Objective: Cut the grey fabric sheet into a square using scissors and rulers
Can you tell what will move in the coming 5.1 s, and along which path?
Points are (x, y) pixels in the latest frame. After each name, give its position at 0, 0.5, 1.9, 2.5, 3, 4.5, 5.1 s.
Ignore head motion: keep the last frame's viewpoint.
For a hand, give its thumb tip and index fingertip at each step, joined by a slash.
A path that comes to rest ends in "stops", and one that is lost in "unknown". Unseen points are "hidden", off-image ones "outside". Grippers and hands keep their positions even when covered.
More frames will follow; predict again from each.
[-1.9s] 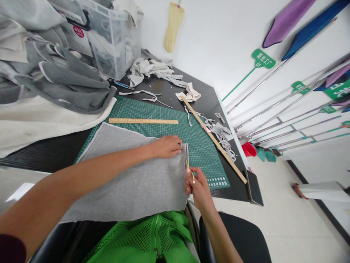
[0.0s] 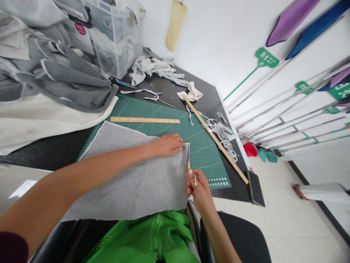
gold-handled scissors: (189, 166) (189, 167) (189, 162) (190, 162) (189, 159) stops
right hand: (190, 170)/(188, 173) (189, 171)/(189, 175) (189, 166)/(189, 170) (190, 165)/(190, 170) (189, 162)/(189, 167) (189, 159)/(189, 165) (189, 160)/(189, 165)

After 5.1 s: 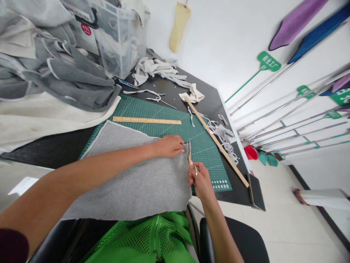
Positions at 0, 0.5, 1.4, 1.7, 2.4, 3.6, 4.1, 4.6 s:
gold-handled scissors: (190, 159) (190, 159) (190, 158) (190, 158) (190, 156) (199, 175) (192, 186) (201, 155)
grey fabric sheet: (139, 178) (140, 178) (140, 178) (140, 178) (140, 177) (139, 177) (139, 179) (160, 159)
left hand: (184, 151)/(181, 152) (184, 151)/(181, 152) (184, 150)/(182, 151) (183, 150)/(181, 151) (184, 151)/(181, 151) (181, 152)/(180, 153) (180, 151)/(182, 148) (165, 136)/(166, 129)
right hand: (190, 161)/(190, 166) (189, 161)/(190, 165) (189, 161)/(191, 165) (188, 161)/(190, 165) (189, 158)/(190, 163) (203, 183)/(201, 183) (205, 187)/(199, 194) (212, 155)/(209, 161)

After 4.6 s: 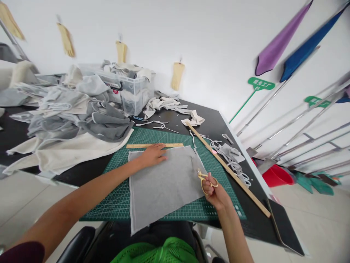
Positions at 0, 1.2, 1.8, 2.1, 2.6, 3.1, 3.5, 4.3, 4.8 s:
gold-handled scissors: (200, 175) (189, 220) (181, 249) (176, 247) (165, 238) (160, 225) (161, 227) stops
grey fabric sheet: (164, 180) (181, 167) (182, 166) (182, 167) (180, 170) stops
left hand: (168, 158)/(169, 152) (169, 169)/(178, 157) (164, 185)/(168, 184) (154, 204)/(161, 200) (153, 210)/(157, 207) (153, 212)/(155, 208) stops
right hand: (209, 174)/(209, 181) (206, 244)/(185, 217) outside/(178, 250) outside/(171, 254) (168, 257)/(164, 248) (162, 241)/(160, 236) (162, 242)/(161, 242) (159, 250)/(158, 240) (160, 245)/(161, 241)

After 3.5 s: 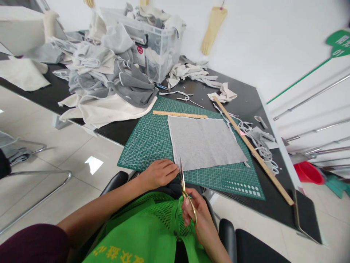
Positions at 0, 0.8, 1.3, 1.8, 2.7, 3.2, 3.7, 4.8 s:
gold-handled scissors: (183, 186) (183, 189) (183, 187) (182, 181) (182, 182) (182, 185) (183, 186) (183, 176)
right hand: (185, 197)/(182, 196) (183, 202)/(179, 194) (183, 199)/(181, 196) (182, 190)/(181, 187) (183, 192)/(181, 189) (179, 195)/(180, 191) (183, 201)/(182, 191) (186, 182)/(185, 184)

